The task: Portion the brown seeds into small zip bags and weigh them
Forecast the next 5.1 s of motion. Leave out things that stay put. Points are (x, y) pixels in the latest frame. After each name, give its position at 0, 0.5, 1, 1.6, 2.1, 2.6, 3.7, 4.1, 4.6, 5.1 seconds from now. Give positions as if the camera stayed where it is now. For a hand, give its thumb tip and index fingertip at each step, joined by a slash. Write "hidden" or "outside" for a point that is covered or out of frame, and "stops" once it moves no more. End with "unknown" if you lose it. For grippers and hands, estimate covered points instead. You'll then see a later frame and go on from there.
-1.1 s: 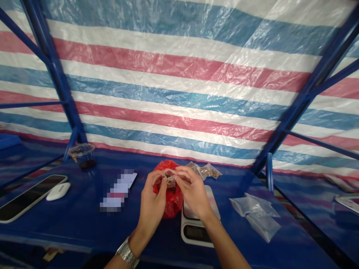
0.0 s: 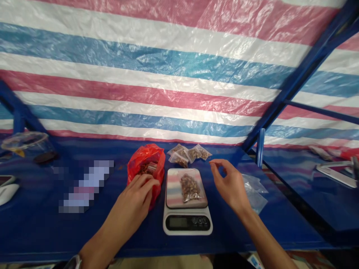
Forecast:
small zip bag of seeds: (190, 188) (190, 188) (187, 181) (146, 171) (163, 166) (187, 176) (188, 180) (187, 177) (113, 175) (112, 173)
left hand: (152, 187)/(161, 188) (131, 184)/(137, 178) (111, 180)/(115, 177) (126, 187)/(133, 179) (130, 181)/(139, 176) (158, 173)/(163, 168) (118, 171)/(123, 167) (133, 182)/(139, 178) (121, 162)/(125, 162) (121, 171)/(121, 163)
right hand: (212, 163)/(209, 163) (204, 165)/(205, 164) (184, 180)/(189, 166) (157, 173)/(144, 166) (162, 170)/(165, 158) (188, 180)/(186, 167) (210, 168)/(206, 167) (189, 180)/(188, 170) (145, 164)/(141, 163) (149, 166)/(145, 159)

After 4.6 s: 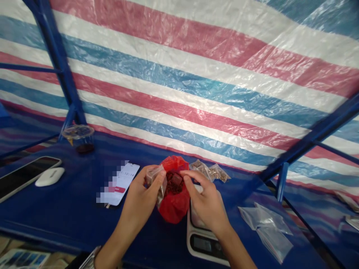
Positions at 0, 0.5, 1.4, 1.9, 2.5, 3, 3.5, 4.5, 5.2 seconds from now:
small zip bag of seeds: (158, 182) (152, 178) (169, 185) (158, 176) (209, 197) (212, 205) (212, 205) (182, 181) (181, 180)
left hand: (166, 171)/(163, 170) (159, 177)/(158, 170) (169, 185)/(172, 177) (165, 175)/(163, 166) (180, 175)/(181, 166) (171, 174)/(169, 173) (174, 175)/(174, 174) (155, 176)/(157, 175) (147, 176)/(151, 175)
right hand: (184, 177)/(178, 174) (177, 177)/(174, 170) (185, 183)/(174, 174) (178, 178)/(176, 166) (211, 203)/(208, 191) (252, 194)/(246, 188) (246, 193)/(238, 190) (188, 186)/(179, 175) (189, 184)/(181, 173)

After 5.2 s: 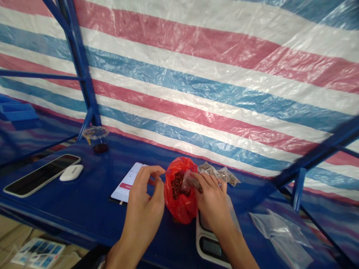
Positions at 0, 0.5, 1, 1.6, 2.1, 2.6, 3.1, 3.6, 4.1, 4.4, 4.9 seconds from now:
small zip bag of seeds: (191, 181) (221, 195) (223, 206) (223, 206) (219, 197) (202, 182) (221, 206) (222, 213) stops
left hand: (160, 175)/(163, 174) (177, 180)/(179, 179) (181, 182)/(181, 180) (182, 182)/(182, 180) (186, 184)/(187, 183) (181, 178)/(180, 174) (174, 181)/(176, 176) (182, 197)/(186, 192) (178, 193)/(183, 180) (179, 193)/(188, 180) (195, 198)/(204, 202)
right hand: (198, 186)/(190, 174) (221, 199)/(218, 184) (251, 197)/(249, 186) (238, 200)/(234, 192) (220, 203)/(217, 188) (203, 187)/(202, 174) (223, 209)/(219, 195) (237, 207)/(232, 192) (245, 199)/(238, 193) (241, 201)/(233, 197) (223, 213)/(221, 196)

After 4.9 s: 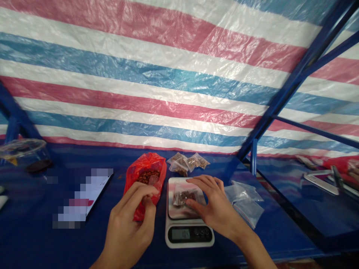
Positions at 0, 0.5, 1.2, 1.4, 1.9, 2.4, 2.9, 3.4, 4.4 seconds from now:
small zip bag of seeds: (186, 199) (170, 177) (154, 177) (164, 175) (187, 193) (187, 193) (187, 193) (181, 186) (138, 178)
left hand: (149, 195)/(158, 197) (148, 204)/(149, 187) (144, 215)/(150, 199) (144, 208)/(148, 193) (148, 199)/(151, 184) (148, 196)/(150, 183) (149, 196)/(152, 184) (170, 198)/(172, 195) (130, 180)/(136, 174)
right hand: (189, 199)/(185, 183) (171, 181)/(165, 170) (156, 179)/(150, 170) (162, 178)/(161, 164) (195, 191)/(188, 174) (214, 179)/(209, 174) (208, 181)/(200, 179) (183, 182)/(179, 173) (166, 177)/(167, 176)

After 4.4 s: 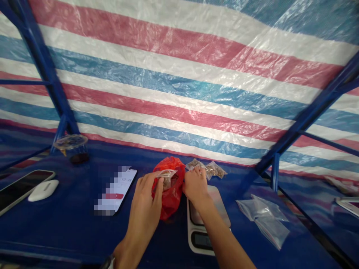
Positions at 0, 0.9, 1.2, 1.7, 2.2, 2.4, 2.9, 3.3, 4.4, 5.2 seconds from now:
small zip bag of seeds: (167, 179) (175, 181) (181, 182) (198, 192) (199, 194) (202, 195) (197, 195) (208, 200) hidden (221, 182)
left hand: (161, 179)/(164, 174) (171, 181)/(176, 177) (178, 181)/(182, 177) (196, 182)/(199, 183) (200, 181)/(201, 184) (203, 186)/(204, 186) (201, 191)/(201, 191) (194, 190)/(199, 186) (152, 182)/(151, 176) (178, 209)/(178, 220)
right hand: (186, 181)/(186, 180) (179, 171)/(178, 170) (190, 178)/(188, 169) (211, 183)/(209, 171) (215, 185)/(214, 174) (217, 185)/(213, 179) (204, 191)/(204, 175) (221, 187)/(220, 182) (209, 193)/(201, 189) (250, 200)/(244, 190)

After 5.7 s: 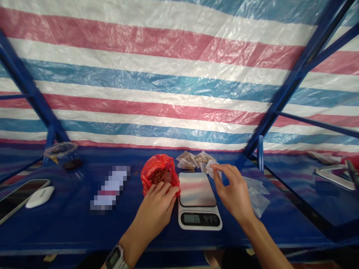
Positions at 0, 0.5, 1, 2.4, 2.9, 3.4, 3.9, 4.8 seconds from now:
small clear scoop cup: (167, 177) (167, 177) (167, 177) (163, 177) (162, 176) (162, 176) (161, 176) (157, 173)
small clear zip bag: (213, 169) (213, 168) (192, 172) (127, 176) (146, 178) (147, 176) (146, 175) (156, 178)
left hand: (173, 197)/(179, 193) (154, 190)/(164, 194) (189, 196)/(189, 180) (135, 168)/(133, 170) (147, 183)/(146, 176) (150, 179)/(149, 171) (150, 175)/(149, 168) (159, 178)/(160, 170)
right hand: (216, 172)/(210, 168) (217, 171)/(212, 167) (201, 175)/(199, 166) (163, 176)/(169, 178) (169, 171)/(164, 170) (167, 174)/(161, 171) (166, 179)/(157, 177) (167, 176)/(149, 173)

